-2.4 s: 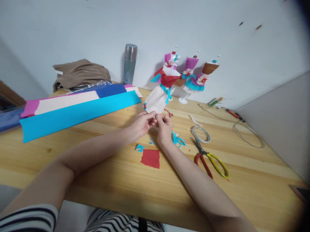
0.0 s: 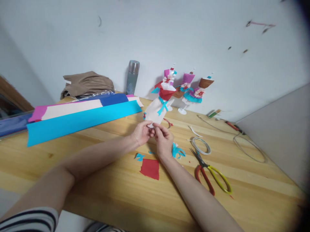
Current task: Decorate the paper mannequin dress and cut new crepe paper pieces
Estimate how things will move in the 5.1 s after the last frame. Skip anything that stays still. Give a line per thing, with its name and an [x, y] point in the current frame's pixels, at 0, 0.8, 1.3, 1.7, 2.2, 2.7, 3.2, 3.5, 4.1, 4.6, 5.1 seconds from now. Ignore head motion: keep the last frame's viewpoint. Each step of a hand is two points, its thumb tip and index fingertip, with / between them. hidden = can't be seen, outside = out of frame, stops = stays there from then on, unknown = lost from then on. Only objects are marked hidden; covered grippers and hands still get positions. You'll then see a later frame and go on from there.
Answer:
small turquoise crepe paper bow: [139, 157] [139, 157] [139, 157] [139, 157] [139, 157] [139, 157] [139, 157] [140, 158] [150, 139] [152, 136] [152, 134]
left hand: [153, 123]/[153, 124] [151, 122]/[152, 123] [149, 121]/[153, 121] [149, 121]/[152, 120] [150, 122]/[152, 123] [147, 119]/[153, 121] [147, 119]/[152, 121] [143, 118]/[151, 125] [139, 122]/[146, 131] [152, 136]/[150, 139] [152, 135]/[149, 138]
right hand: [155, 127]/[153, 126] [156, 128]/[154, 128] [157, 130]/[155, 131] [179, 113]/[178, 115] [153, 124]/[156, 130] [153, 124]/[156, 131] [149, 135]/[156, 141] [141, 156]/[138, 155] [150, 139]/[155, 140] [154, 134]/[156, 137] [154, 134]/[156, 138]

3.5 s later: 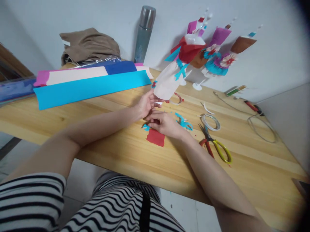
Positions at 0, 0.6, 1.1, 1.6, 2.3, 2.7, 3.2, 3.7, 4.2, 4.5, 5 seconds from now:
small turquoise crepe paper bow: [146, 128] [160, 109] [162, 106] [161, 105] [157, 105] [157, 103] [161, 103] [163, 103] [169, 96] [174, 93] [163, 96]
left hand: [153, 88]/[161, 95] [148, 92]/[155, 102] [161, 106]/[159, 109] [162, 105]/[158, 108] [160, 105]/[161, 105] [159, 106]/[160, 106] [160, 108]/[157, 109] [159, 98]/[161, 104] [155, 96]/[158, 96] [153, 90]/[159, 92] [155, 90]/[160, 93]
right hand: [148, 125]/[145, 124] [160, 108]/[164, 110] [166, 102]/[166, 107] [164, 103]/[165, 108] [157, 108]/[160, 113] [159, 110]/[161, 114] [158, 104]/[164, 110] [162, 101]/[166, 110] [166, 96]/[172, 102] [175, 92]/[180, 103] [163, 95]/[168, 103]

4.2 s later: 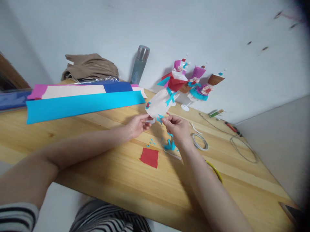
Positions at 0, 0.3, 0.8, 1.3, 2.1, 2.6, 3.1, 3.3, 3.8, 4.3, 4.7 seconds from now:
small turquoise crepe paper bow: [161, 118] [166, 115] [156, 117] [155, 114] [157, 114] [157, 115] [157, 115] [157, 115] [156, 116] [159, 116] [162, 116]
left hand: [149, 115]/[152, 116] [148, 110]/[153, 112] [149, 110]/[153, 114] [148, 109]/[155, 114] [148, 109]/[156, 114] [159, 117]/[157, 117] [157, 116]/[156, 117] [156, 115]/[156, 116] [151, 113]/[154, 115] [158, 116]/[155, 126] [163, 119]/[158, 120]
right hand: [159, 118]/[164, 123] [167, 114]/[171, 124] [157, 116]/[161, 124] [156, 113]/[159, 122] [158, 114]/[160, 121] [158, 113]/[160, 121] [158, 113]/[161, 122] [156, 116]/[159, 121] [156, 117]/[161, 124] [159, 118]/[164, 124] [162, 118]/[163, 123]

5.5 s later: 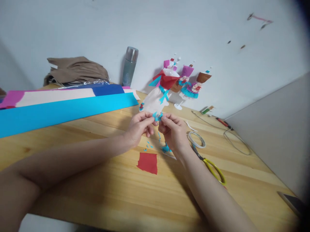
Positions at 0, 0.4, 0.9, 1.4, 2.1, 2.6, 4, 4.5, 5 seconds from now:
small turquoise crepe paper bow: [158, 117] [158, 117] [157, 118] [161, 130] [164, 134] [170, 145] [169, 149] [170, 146] [169, 146]
scissors with red and yellow handles: [203, 160] [203, 160] [203, 160] [203, 160] [205, 163] [212, 178] [194, 166] [203, 164] [202, 171]
left hand: [156, 118]/[153, 120] [159, 120]/[155, 126] [160, 121]/[153, 126] [164, 133]/[159, 134] [164, 138]/[163, 140] [170, 145]/[174, 150] [170, 149]/[174, 154] [172, 147]/[172, 147] [172, 148]/[172, 146]
right hand: [161, 118]/[162, 120] [162, 119]/[162, 120] [166, 120]/[166, 119] [185, 124]/[187, 126] [208, 170]/[202, 158] [195, 178]/[198, 163] [181, 166]/[182, 157] [188, 160]/[191, 154] [190, 171]/[191, 165]

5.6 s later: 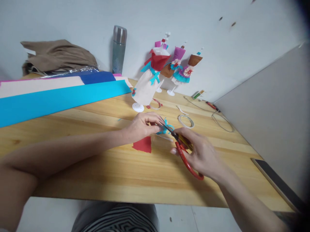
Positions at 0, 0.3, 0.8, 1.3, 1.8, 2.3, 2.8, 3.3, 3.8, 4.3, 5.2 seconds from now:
small turquoise crepe paper bow: [163, 128] [162, 128] [157, 118] [154, 114] [153, 107] [153, 105] [154, 106] [154, 104] [155, 106] [153, 106] [152, 109]
scissors with red and yellow handles: [181, 142] [180, 141] [191, 139] [190, 147] [190, 143] [189, 140] [189, 137] stops
left hand: [165, 130]/[166, 131] [165, 131]/[167, 132] [159, 121]/[158, 123] [157, 118]/[154, 121] [155, 112]/[152, 115] [151, 110]/[152, 114] [152, 111]/[154, 115] [153, 111]/[154, 115] [152, 113]/[155, 115] [152, 113]/[155, 111] [153, 109]/[152, 104]
right hand: [169, 144]/[173, 140] [168, 144]/[171, 139] [185, 143]/[185, 136] [180, 134]/[179, 131] [151, 107]/[157, 111] [151, 106]/[157, 111] [154, 105]/[157, 104] [153, 106]/[155, 107] stops

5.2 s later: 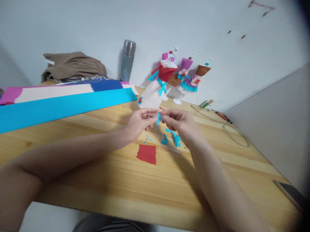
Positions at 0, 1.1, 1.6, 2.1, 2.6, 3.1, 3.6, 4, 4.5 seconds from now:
small turquoise crepe paper bow: [158, 118] [158, 119] [158, 120] [158, 119] [160, 120] [162, 120] [159, 115] [164, 120] [185, 128]
scissors with red and yellow handles: [197, 151] [197, 151] [197, 151] [197, 151] [197, 151] [197, 151] [197, 151] [202, 159] [208, 159]
left hand: [159, 119]/[158, 113] [161, 123]/[156, 125] [155, 114]/[157, 124] [164, 123]/[159, 128] [162, 116]/[160, 127] [167, 116]/[160, 124] [165, 117]/[156, 119] [168, 117]/[163, 122] [191, 127]/[186, 129]
right hand: [159, 117]/[161, 119] [159, 117]/[166, 124] [159, 117]/[166, 124] [160, 117]/[164, 122] [161, 116]/[166, 123] [163, 115]/[169, 123] [180, 111]/[185, 122] [208, 167]/[198, 155] [209, 168]/[200, 151]

